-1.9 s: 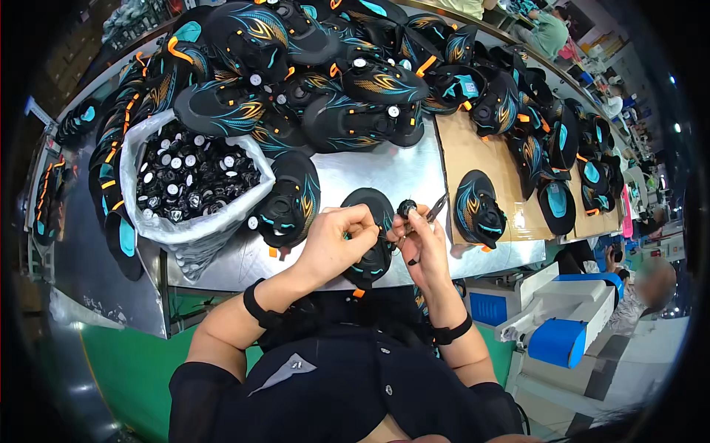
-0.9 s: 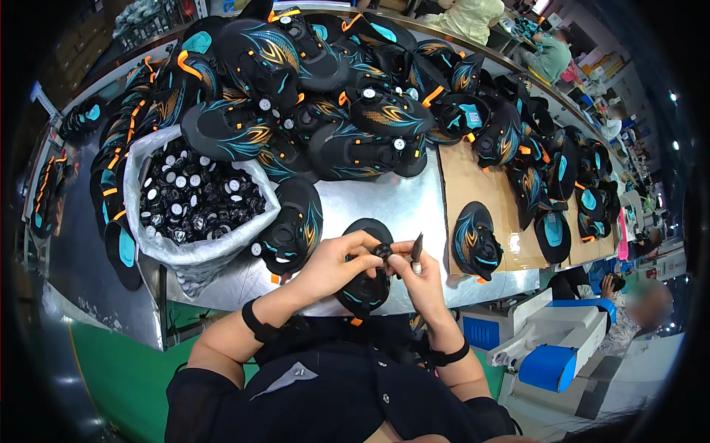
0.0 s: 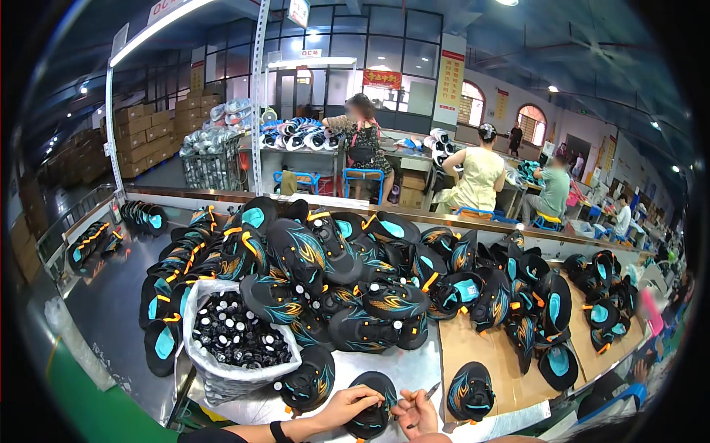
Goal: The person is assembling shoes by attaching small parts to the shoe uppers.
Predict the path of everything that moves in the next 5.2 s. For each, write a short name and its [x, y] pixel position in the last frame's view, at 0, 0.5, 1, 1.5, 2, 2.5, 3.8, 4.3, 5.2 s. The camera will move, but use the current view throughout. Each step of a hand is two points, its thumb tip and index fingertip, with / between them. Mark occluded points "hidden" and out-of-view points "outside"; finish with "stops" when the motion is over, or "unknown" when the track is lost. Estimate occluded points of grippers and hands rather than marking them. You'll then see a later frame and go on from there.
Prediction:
small metal thread snips: [430, 392] [458, 397] [444, 403] [428, 408] [408, 414] [404, 403] [384, 408] [387, 411] [392, 416]
left hand: [375, 399]/[380, 400] [374, 383]/[387, 382] [390, 391]/[390, 396] [384, 398]/[389, 399] [380, 401]/[381, 401] [385, 403]/[382, 403] [361, 373]/[367, 379] [374, 396]/[374, 397] [376, 403]/[375, 409]
right hand: [417, 394]/[400, 387] [424, 400]/[413, 399] [449, 379]/[444, 388] [407, 400]/[413, 407] [395, 415]/[403, 410] [394, 418]/[396, 391] [372, 406]/[371, 397] [425, 392]/[422, 383] [382, 428]/[385, 412]

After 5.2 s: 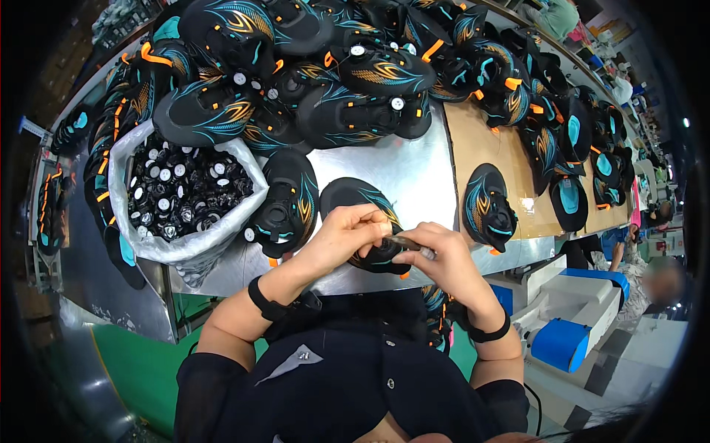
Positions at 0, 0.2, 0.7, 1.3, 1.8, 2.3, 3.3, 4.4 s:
small metal thread snips: [408, 244] [410, 228] [419, 220] hidden hidden hidden [426, 215] [426, 224]
black patterned shoe upper: [363, 224] [365, 228] [360, 227] [369, 80] outside stops
black patterned shoe upper: [489, 206] [489, 206] [489, 206] [487, 206] [362, 174] [371, 235] stops
black patterned shoe upper: hidden hidden hidden hidden [504, 89] [476, 186] stops
left hand: [386, 227]/[385, 236] [387, 226]/[385, 229] [392, 230]/[385, 241] outside [378, 257]/[424, 215] [254, 188]/[251, 176] [371, 215]/[373, 200] [368, 227]/[374, 207]
right hand: [397, 263]/[399, 239] [403, 250]/[402, 209] [414, 227]/[419, 214] [504, 210]/[509, 202] [517, 86]/[512, 73] [506, 239]/[516, 212] [401, 212]/[398, 210] [394, 223]/[396, 225]

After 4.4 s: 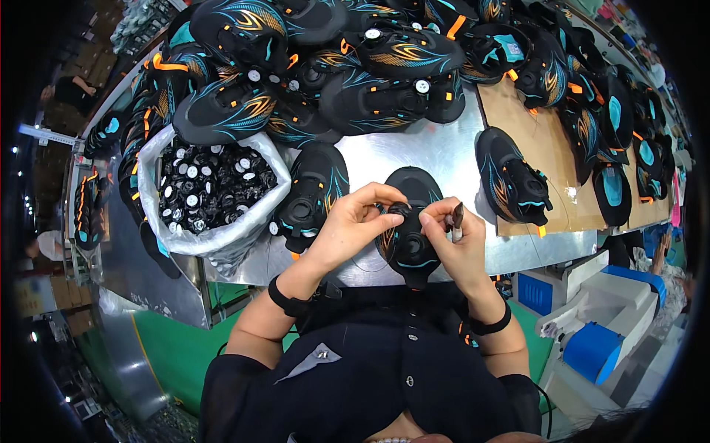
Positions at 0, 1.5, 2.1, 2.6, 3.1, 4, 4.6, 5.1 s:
small metal thread snips: [457, 219] [443, 225] [458, 214] [471, 205] [468, 199] [462, 200] hidden hidden
round black lace dial: [395, 212] hidden hidden [434, 210] [429, 208] [424, 208] hidden hidden
left hand: [396, 221]/[403, 200] [416, 235]/[421, 195] [393, 219]/[401, 213] [409, 232]/[404, 233] [407, 223]/[401, 228] [421, 221]/[422, 187] [402, 218]/[405, 207] [414, 225]/[420, 212]
right hand: [423, 218]/[426, 220] [422, 227]/[430, 213] [433, 202]/[437, 199] [441, 215]/[436, 207] [432, 212]/[434, 204] [433, 213]/[433, 207] [414, 233]/[421, 211] [416, 215]/[421, 213]

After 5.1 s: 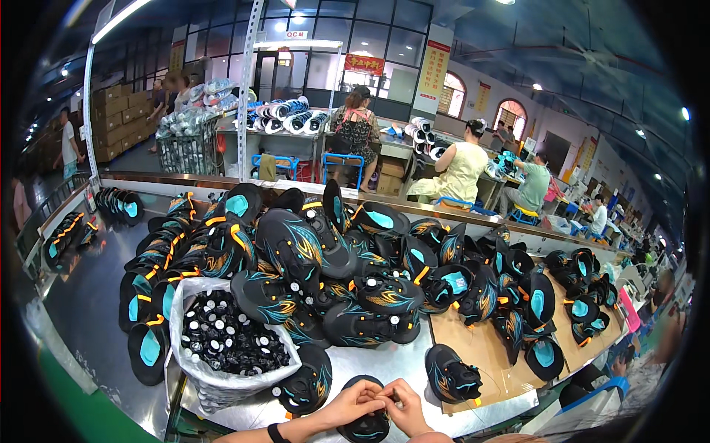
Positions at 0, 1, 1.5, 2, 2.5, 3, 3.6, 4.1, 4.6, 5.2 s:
small metal thread snips: hidden [441, 400] [466, 386] [438, 396] [411, 404] [397, 411] [401, 405] [373, 406] [391, 402] [412, 396]
black patterned shoe upper: [363, 409] [369, 403] [374, 387] [364, 389] [360, 386] [358, 397] [359, 414] [375, 399] [368, 396] [365, 395]
left hand: [379, 402]/[383, 396] [350, 388]/[352, 399] [374, 388]/[378, 390] [383, 400]/[383, 401] [376, 401]/[379, 400] [379, 412]/[375, 408] [363, 401]/[363, 413] [362, 382]/[369, 392] [372, 396]/[370, 396] [377, 405]/[380, 404]
right hand: [381, 396]/[384, 395] [435, 401]/[429, 408] [441, 387]/[436, 390] [417, 408]/[410, 392] [391, 406]/[396, 401] [394, 423]/[391, 401] [406, 404]/[406, 401] [381, 410]/[376, 397] [420, 393]/[420, 385] [390, 409]/[392, 407]

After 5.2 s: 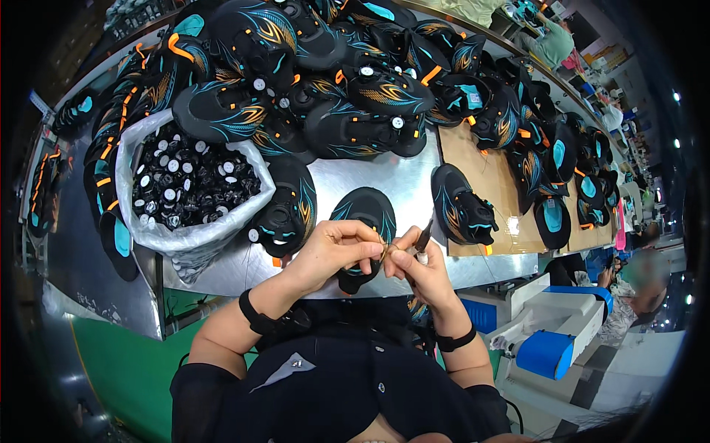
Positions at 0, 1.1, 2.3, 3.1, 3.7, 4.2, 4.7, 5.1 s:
small metal thread snips: [423, 239] [413, 248] hidden hidden hidden [434, 219] [427, 234] [420, 247]
black patterned shoe upper: [362, 236] [378, 260] hidden hidden hidden hidden hidden hidden
black patterned shoe upper: [463, 206] [463, 206] [463, 206] [430, 215] [421, 229] stops
black patterned shoe upper: hidden hidden [467, 167] [481, 198] stops
black patterned shoe upper: hidden hidden [440, 36] [385, 223] [352, 239] stops
round black lace dial: hidden hidden hidden hidden hidden [301, 210] [347, 221] [344, 231]
left hand: [377, 249]/[382, 247] [365, 254]/[363, 265] [433, 81]/[445, 56] [329, 244]/[339, 225] [214, 221]/[221, 197] [305, 221]/[302, 201] [349, 229]/[346, 214] [348, 240]/[345, 223]
right hand: [394, 256]/[396, 252] [414, 249]/[423, 250] [483, 209]/[481, 193] [437, 235]/[429, 209] [410, 241]/[398, 221] [407, 216]/[405, 218] [414, 249]/[405, 227] [386, 248]/[387, 245]

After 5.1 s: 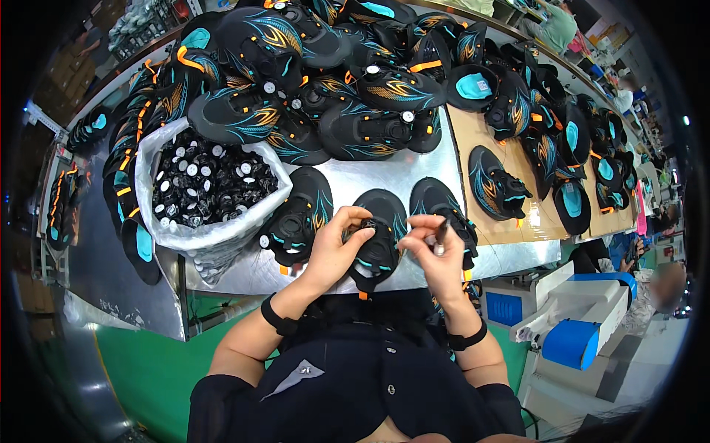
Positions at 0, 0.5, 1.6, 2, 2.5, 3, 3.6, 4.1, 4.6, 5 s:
small metal thread snips: [440, 235] [419, 238] [398, 248] [388, 238] [430, 218] [439, 213] [431, 220] [458, 208] [463, 208] [418, 239]
round black lace dial: [365, 224] [364, 225] [366, 230] [369, 227] [401, 219] [416, 216] [399, 232] hidden hidden hidden
left hand: [369, 232]/[366, 216] [369, 235]/[372, 216] [365, 239]/[367, 208] [357, 241]/[362, 197] [375, 232]/[380, 232] [383, 236]/[380, 241] [392, 241]/[393, 237] [390, 233]/[397, 233] [407, 247]/[410, 235] [393, 243]/[399, 242]
right hand: [407, 237]/[407, 234] [392, 237]/[394, 238] [391, 251]/[393, 241] [379, 237]/[383, 221] [407, 220]/[403, 218] [422, 217]/[415, 217] [406, 232]/[404, 222] [439, 208]/[431, 210] [437, 216]/[429, 222] [415, 239]/[412, 228]

